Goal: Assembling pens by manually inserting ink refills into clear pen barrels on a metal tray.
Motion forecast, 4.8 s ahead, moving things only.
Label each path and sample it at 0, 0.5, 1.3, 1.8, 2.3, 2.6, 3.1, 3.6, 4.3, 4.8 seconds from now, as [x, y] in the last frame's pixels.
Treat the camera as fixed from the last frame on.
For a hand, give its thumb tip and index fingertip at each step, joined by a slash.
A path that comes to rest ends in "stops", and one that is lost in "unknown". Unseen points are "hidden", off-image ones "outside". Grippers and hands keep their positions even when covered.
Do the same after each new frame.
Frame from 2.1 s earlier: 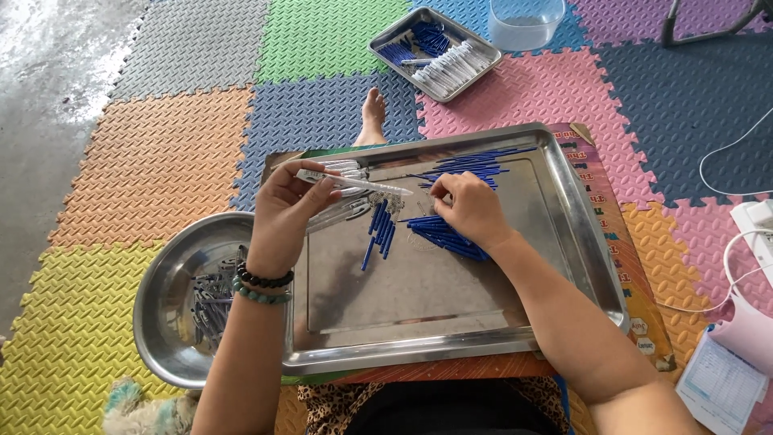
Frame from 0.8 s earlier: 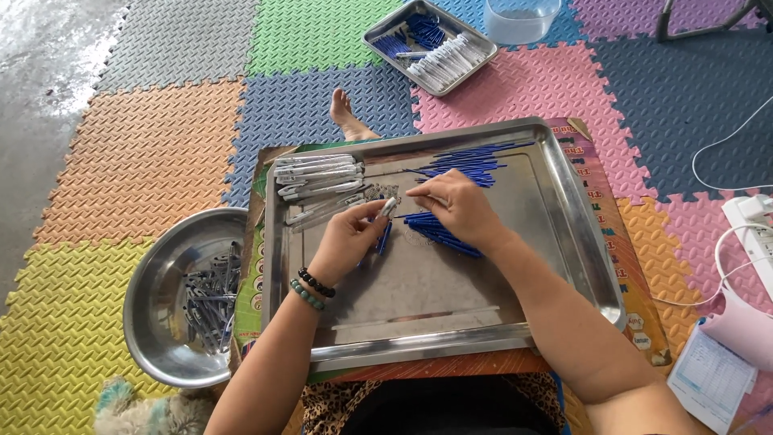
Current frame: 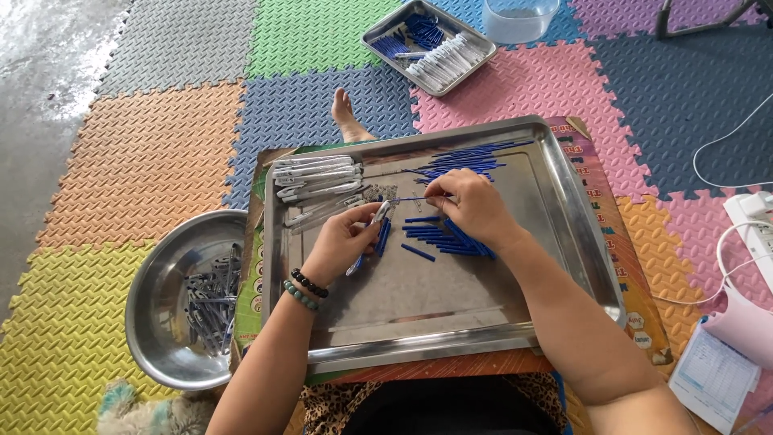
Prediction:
clear pen barrel with white clip: [368, 236] [374, 226] [377, 238] [375, 239] [379, 228] [384, 225] [386, 222] [390, 224] [391, 221] [291, 202]
short blue pen tube: hidden hidden hidden [419, 224] [409, 204] [413, 206] [413, 207] hidden hidden hidden
left hand: [378, 227]/[380, 205] [378, 232]/[383, 210] [379, 233]/[382, 192] [376, 230]/[377, 190] [380, 234]/[387, 208] [383, 235]/[392, 214] [378, 231]/[387, 216] [384, 230]/[391, 214] [386, 230]/[392, 213] [281, 223]/[287, 207]
right hand: [429, 199]/[424, 196] [430, 197]/[424, 195] [455, 181]/[453, 177] [425, 218]/[425, 216] [422, 201]/[415, 199] [422, 197]/[413, 195] [423, 200]/[418, 203] [412, 210]/[411, 215] [412, 209]/[413, 214] [429, 195]/[430, 195]

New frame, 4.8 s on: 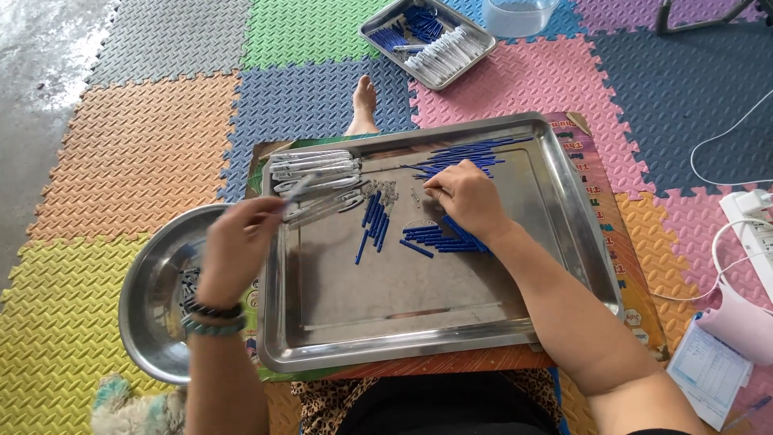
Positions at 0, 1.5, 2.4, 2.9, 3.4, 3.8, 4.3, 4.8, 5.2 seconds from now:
clear pen barrel with white clip: hidden [379, 202] [388, 213] [390, 216] [374, 208] [375, 210] [375, 211] [388, 220] [370, 223]
thin blue ink refill: hidden hidden hidden hidden hidden [429, 175] [423, 189] [410, 200] hidden
left hand: [277, 218]/[283, 202] [370, 208]/[380, 193] [377, 217]/[390, 201] [378, 219]/[392, 203] [369, 210]/[379, 194] [370, 214]/[377, 200] [369, 216]/[377, 201] [379, 225]/[391, 209] [368, 211]/[375, 191]
right hand: [427, 191]/[428, 190] [434, 181]/[428, 175] [412, 201]/[408, 195] [411, 202]/[405, 194] [449, 185]/[448, 176] [444, 173]/[440, 170] [435, 183]/[433, 180] [416, 193]/[407, 194] [420, 226]/[421, 225]

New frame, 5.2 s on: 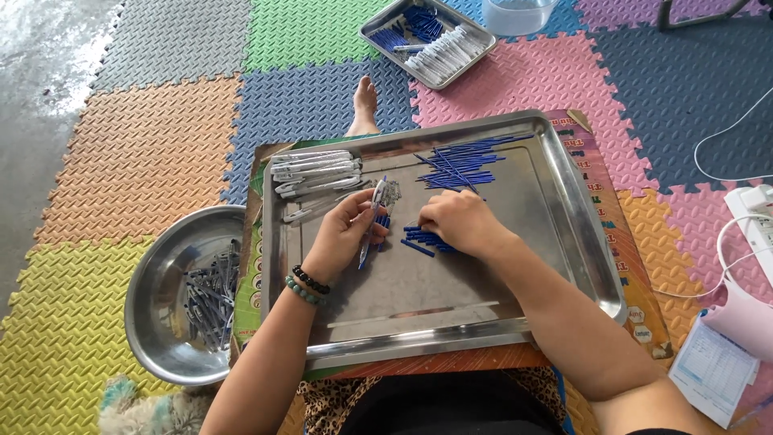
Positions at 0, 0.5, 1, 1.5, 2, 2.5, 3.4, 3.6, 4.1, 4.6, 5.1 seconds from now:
clear pen barrel with white clip: [372, 222] [382, 226] [382, 219] [385, 219] [387, 216] [389, 216] [393, 222] [392, 222] [393, 221] [396, 214] [396, 210]
short blue pen tube: hidden [409, 181] [411, 189] [412, 195] [414, 198] [413, 204] hidden hidden hidden hidden hidden
left hand: [369, 211]/[377, 191] [383, 218]/[389, 200] [379, 220]/[389, 201] [379, 222]/[389, 204] [379, 221]/[392, 205] [378, 222]/[390, 209] [381, 226]/[394, 217] stops
right hand: [422, 225]/[423, 224] [412, 185]/[412, 181] [425, 185]/[420, 184] [424, 189]/[417, 186] [420, 188]/[421, 194] [421, 195]/[416, 196] [414, 211]/[414, 211] [412, 211]/[412, 213] [413, 208]/[412, 210] [418, 197]/[418, 197] [421, 187]/[425, 191]

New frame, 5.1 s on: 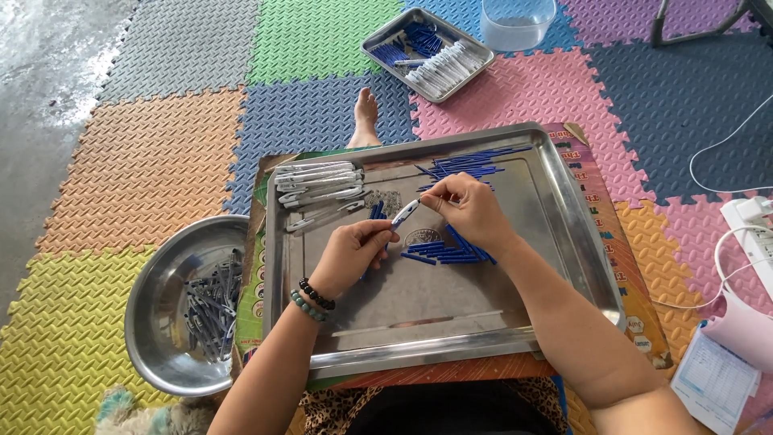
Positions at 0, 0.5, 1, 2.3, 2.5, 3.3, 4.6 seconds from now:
clear pen barrel with white clip: [397, 220] [354, 209] [206, 295] hidden hidden hidden hidden
left hand: [385, 235]/[394, 225] [342, 225]/[350, 205] [201, 305]/[198, 288] [390, 230]/[391, 209] [393, 232]/[394, 211] [391, 234]/[392, 212] [387, 239]/[395, 215]
right hand: [421, 198]/[425, 201] [423, 191]/[423, 180] [400, 221]/[397, 219] [417, 205]/[415, 202] [411, 209]/[409, 202] [407, 217]/[399, 203] [427, 200]/[421, 194]

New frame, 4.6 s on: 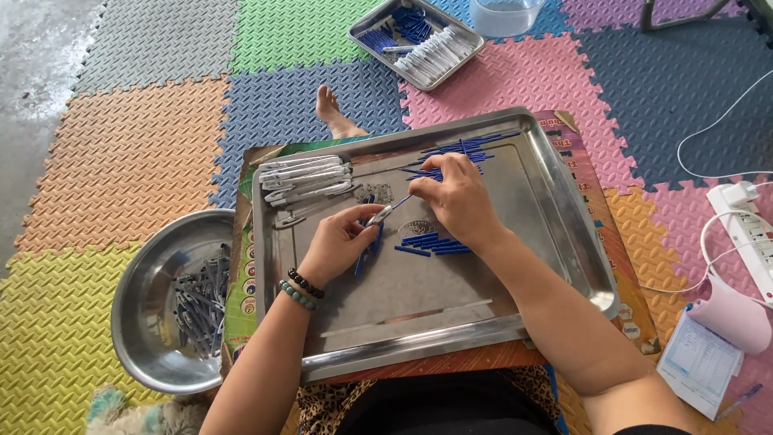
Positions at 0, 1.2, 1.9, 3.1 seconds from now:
clear pen barrel with white clip: [372, 221] [375, 224] [375, 222] [388, 214]
left hand: [375, 231]/[383, 206] [380, 233]/[385, 207] [376, 227]/[383, 210] [367, 224]/[374, 219]
right hand: [415, 190]/[409, 184] [413, 200]/[407, 196] [419, 202]/[411, 194] [413, 204]/[413, 205]

